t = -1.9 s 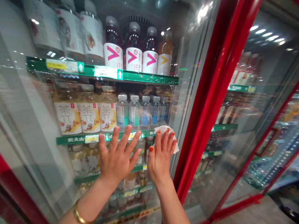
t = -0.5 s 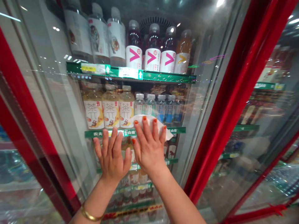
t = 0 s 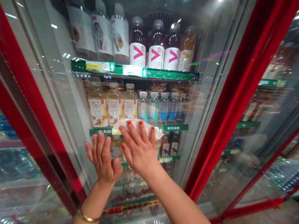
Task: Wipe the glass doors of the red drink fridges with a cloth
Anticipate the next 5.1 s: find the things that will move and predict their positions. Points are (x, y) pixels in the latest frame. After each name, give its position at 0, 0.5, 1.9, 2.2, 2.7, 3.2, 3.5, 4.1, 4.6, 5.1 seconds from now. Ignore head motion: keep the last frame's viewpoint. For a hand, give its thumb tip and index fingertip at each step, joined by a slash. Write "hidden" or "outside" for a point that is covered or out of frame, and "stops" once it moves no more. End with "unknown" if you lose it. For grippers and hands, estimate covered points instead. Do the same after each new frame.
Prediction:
white wiping cloth: (138, 129) (131, 139) (145, 146) (155, 169) (162, 171) (172, 159) (153, 157) (181, 149) (179, 144) (192, 131)
left hand: (117, 157)/(108, 140) (104, 157)/(92, 140) (99, 162)/(97, 142) (109, 158)/(105, 141) (121, 152)/(122, 139) (121, 151)/(121, 139) (121, 151)/(120, 140) (121, 151)/(119, 140) (119, 150)/(120, 138) (147, 127)/(152, 108)
right hand: (126, 145)/(122, 128) (117, 153)/(112, 138) (129, 154)/(134, 140) (144, 170)/(151, 157) (149, 175)/(158, 164) (159, 164)/(168, 155) (143, 164)/(145, 152) (165, 156)/(176, 145) (162, 149)/(171, 136) (173, 137)/(186, 125)

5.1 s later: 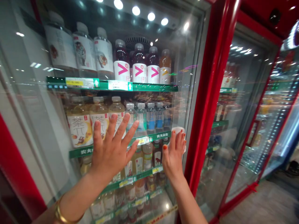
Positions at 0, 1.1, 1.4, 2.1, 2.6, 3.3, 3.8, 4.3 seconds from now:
white wiping cloth: (178, 137) (172, 131) (171, 135) (169, 136) (168, 138) (164, 132) stops
left hand: (137, 139)/(140, 121) (136, 162)/(135, 141) (133, 165)/(128, 145) (147, 155)/(144, 138) (147, 155)/(144, 138) (147, 156)/(143, 138) (144, 155)/(136, 137) (131, 155)/(120, 137)
right hand: (163, 146)/(173, 132) (165, 142)/(168, 129) (161, 145)/(166, 131) (159, 145)/(166, 133) (165, 147)/(173, 132) (151, 141)/(159, 126) (144, 144)/(156, 125) (145, 143)/(156, 124)

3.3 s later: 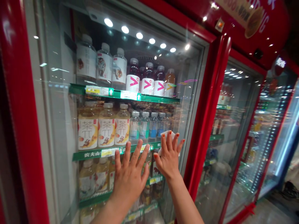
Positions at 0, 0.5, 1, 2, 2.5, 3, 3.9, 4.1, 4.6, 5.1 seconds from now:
white wiping cloth: (167, 141) (168, 140) (167, 140) (172, 132) (177, 133) (168, 141) (175, 139) (166, 146) (168, 145) (173, 133)
left hand: (150, 163)/(149, 145) (147, 162)/(143, 144) (136, 161)/(130, 142) (130, 156)/(125, 140) (129, 156)/(125, 141) (129, 157)/(125, 142) (127, 156)/(125, 142) (128, 157)/(126, 142) (129, 157)/(125, 142) (131, 158)/(124, 142)
right hand: (154, 149)/(163, 135) (147, 151)/(160, 134) (148, 150)/(160, 133) (150, 143)/(163, 126) (157, 143)/(175, 127) (151, 155)/(162, 138) (153, 150)/(166, 134) (147, 159)/(156, 142) (147, 157)/(161, 135) (149, 149)/(163, 127)

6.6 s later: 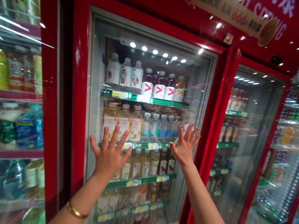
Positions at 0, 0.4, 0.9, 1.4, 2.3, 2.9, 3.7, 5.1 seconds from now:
white wiping cloth: (185, 134) (177, 139) (179, 146) (173, 143) (164, 148) (179, 136) (128, 143) (179, 144)
left hand: (131, 146)/(128, 132) (131, 147)/(128, 132) (130, 148)/(128, 133) (128, 152)/(124, 137) (128, 151)/(125, 137) (130, 159)/(121, 140) (115, 177)/(97, 155) (140, 146)/(140, 130)
right hand: (166, 140)/(179, 126) (158, 149)/(170, 133) (163, 152)/(175, 138) (155, 153)/(165, 139) (149, 159)/(154, 141) (155, 145)/(170, 128) (108, 165)/(104, 143) (174, 147)/(184, 136)

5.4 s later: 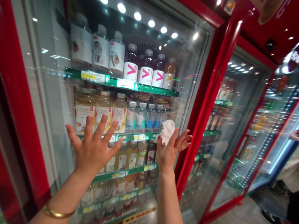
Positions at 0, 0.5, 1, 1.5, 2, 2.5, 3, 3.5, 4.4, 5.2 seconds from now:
white wiping cloth: (167, 132) (164, 131) (164, 123) (165, 129) (170, 131) (172, 133) (168, 132) (169, 127) (153, 141) (131, 140)
left hand: (121, 139)/(117, 122) (121, 139)/(117, 122) (114, 133)/(108, 114) (132, 133)/(130, 111) (131, 134)/(129, 112) (131, 134)/(130, 112) (119, 148)/(116, 132) (112, 152)/(106, 138) (117, 154)/(105, 137) (111, 159)/(91, 144)
right hand: (160, 136)/(176, 128) (143, 137)/(159, 121) (148, 132)/(158, 116) (149, 135)/(157, 121) (152, 135)/(166, 120) (155, 138)/(163, 124) (152, 137)/(163, 123) (153, 134)/(166, 120) (137, 147)/(141, 134) (120, 153)/(109, 142)

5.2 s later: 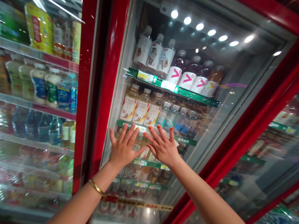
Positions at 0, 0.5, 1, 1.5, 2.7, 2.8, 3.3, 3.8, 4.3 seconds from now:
white wiping cloth: (162, 137) (144, 133) (145, 131) (166, 126) (197, 142) (174, 138) (166, 146) (172, 149) (168, 149)
left hand: (144, 147)/(138, 130) (139, 152)/(131, 140) (138, 153)/(130, 142) (137, 153)/(131, 141) (155, 142)/(154, 125) (155, 142)/(155, 125) (154, 142)/(155, 125) (153, 140)/(155, 126) (152, 140)/(155, 125)
right hand: (150, 144)/(145, 133) (134, 147)/(125, 135) (131, 140)/(120, 130) (154, 132)/(148, 120) (178, 141)/(194, 134) (161, 143)/(170, 132) (155, 151)/(165, 141) (158, 150)/(171, 142) (155, 152)/(164, 143)

